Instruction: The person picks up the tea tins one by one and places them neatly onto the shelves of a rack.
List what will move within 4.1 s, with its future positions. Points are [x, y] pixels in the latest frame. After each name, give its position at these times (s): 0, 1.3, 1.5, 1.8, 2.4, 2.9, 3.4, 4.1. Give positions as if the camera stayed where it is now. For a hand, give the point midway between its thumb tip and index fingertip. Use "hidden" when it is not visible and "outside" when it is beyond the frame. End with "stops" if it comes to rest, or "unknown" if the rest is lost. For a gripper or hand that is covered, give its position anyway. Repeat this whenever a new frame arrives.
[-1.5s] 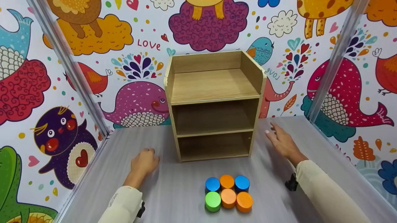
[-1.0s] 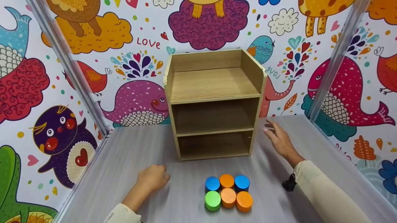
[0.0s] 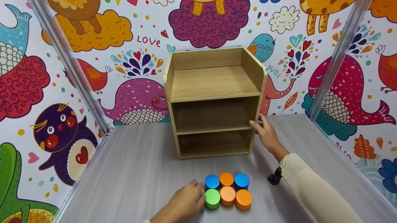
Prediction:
green round tea tin: [212, 199] [213, 198] [213, 199] [213, 199] [211, 198] [208, 194] [205, 184] [200, 148]
left hand: [204, 196] [213, 203] [213, 203] [213, 203] [211, 201] [208, 196] [205, 188] [200, 152]

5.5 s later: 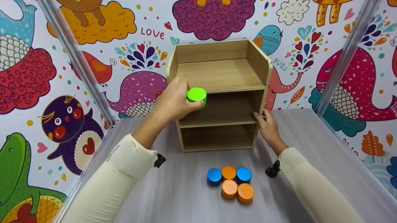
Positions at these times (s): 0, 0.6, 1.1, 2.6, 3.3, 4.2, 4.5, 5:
green round tea tin: [197, 97] [194, 85] [188, 81] [192, 81] stops
left hand: [196, 101] [192, 88] [186, 83] [190, 80] [191, 81] [200, 86] [204, 95] [213, 124]

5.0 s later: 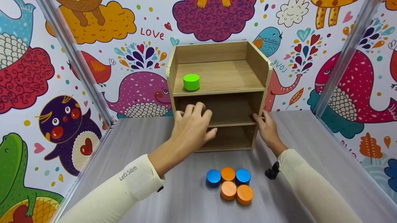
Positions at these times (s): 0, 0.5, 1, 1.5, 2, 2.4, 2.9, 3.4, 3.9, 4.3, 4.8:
left hand: [213, 125] [216, 144] [218, 160] [219, 167] [217, 169] [218, 173] [217, 177] [217, 178] [215, 181] [216, 180] [217, 174]

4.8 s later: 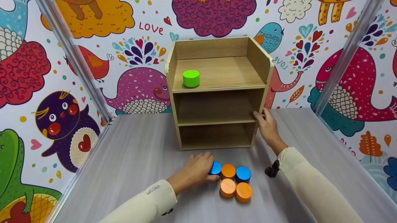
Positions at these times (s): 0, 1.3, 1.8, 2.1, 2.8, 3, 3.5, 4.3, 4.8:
blue round tea tin: [214, 170] [226, 161] [228, 148] [229, 139] [226, 122] [225, 117] [225, 108] [223, 89] [220, 78]
left hand: [216, 171] [228, 164] [229, 151] [230, 142] [227, 125] [226, 120] [227, 111] [224, 93] [222, 82]

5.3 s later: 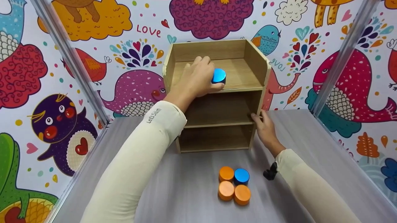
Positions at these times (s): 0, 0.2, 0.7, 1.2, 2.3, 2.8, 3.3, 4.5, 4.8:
left hand: [218, 80] [218, 80] [218, 81] [217, 80] [213, 76] [209, 83] [214, 129] [228, 193] [228, 196]

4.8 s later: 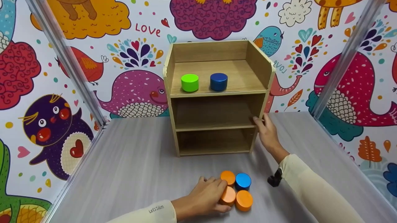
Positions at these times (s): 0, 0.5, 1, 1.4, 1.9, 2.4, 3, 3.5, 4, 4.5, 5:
orange round tea tin: [227, 196] [227, 197] [228, 197] [228, 195] [231, 191] [232, 184] [235, 169] [241, 155] [251, 133] [253, 109] [248, 88]
left hand: [229, 202] [230, 201] [230, 201] [230, 200] [231, 195] [233, 188] [235, 174] [241, 157] [251, 134] [252, 113] [248, 91]

